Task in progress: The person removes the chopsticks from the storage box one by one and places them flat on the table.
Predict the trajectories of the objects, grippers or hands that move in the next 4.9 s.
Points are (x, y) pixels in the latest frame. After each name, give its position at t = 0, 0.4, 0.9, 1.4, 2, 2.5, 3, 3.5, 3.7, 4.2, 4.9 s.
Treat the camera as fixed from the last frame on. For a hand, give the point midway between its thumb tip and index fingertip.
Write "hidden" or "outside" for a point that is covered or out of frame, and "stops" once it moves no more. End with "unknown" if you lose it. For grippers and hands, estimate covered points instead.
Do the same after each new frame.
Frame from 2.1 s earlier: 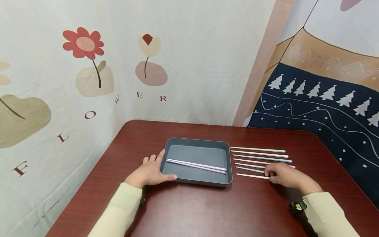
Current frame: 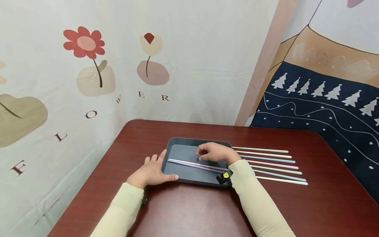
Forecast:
pink chopstick: (198, 165) (198, 165) (199, 163) (200, 160) (199, 159) (200, 155) (208, 155) (226, 156) (233, 158) (253, 166) (273, 181)
right hand: (193, 158) (194, 162) (195, 164) (194, 162) (194, 161) (195, 155) (205, 155) (222, 157) (229, 159) (250, 167) (270, 183)

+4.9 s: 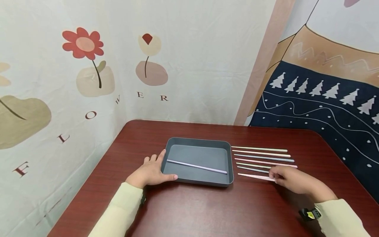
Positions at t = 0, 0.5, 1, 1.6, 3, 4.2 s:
right hand: (268, 182) (270, 185) (270, 186) (271, 186) (212, 160) (197, 167)

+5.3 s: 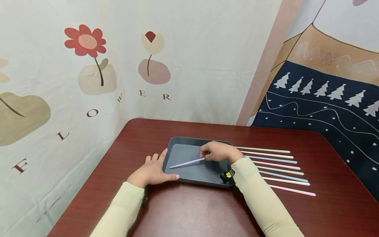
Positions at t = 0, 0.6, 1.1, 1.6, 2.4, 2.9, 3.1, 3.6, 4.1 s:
purple chopstick: (201, 160) (205, 157) (219, 154) (243, 162) (276, 183) (282, 193) stops
right hand: (199, 159) (203, 156) (218, 155) (242, 162) (274, 184) (279, 194) stops

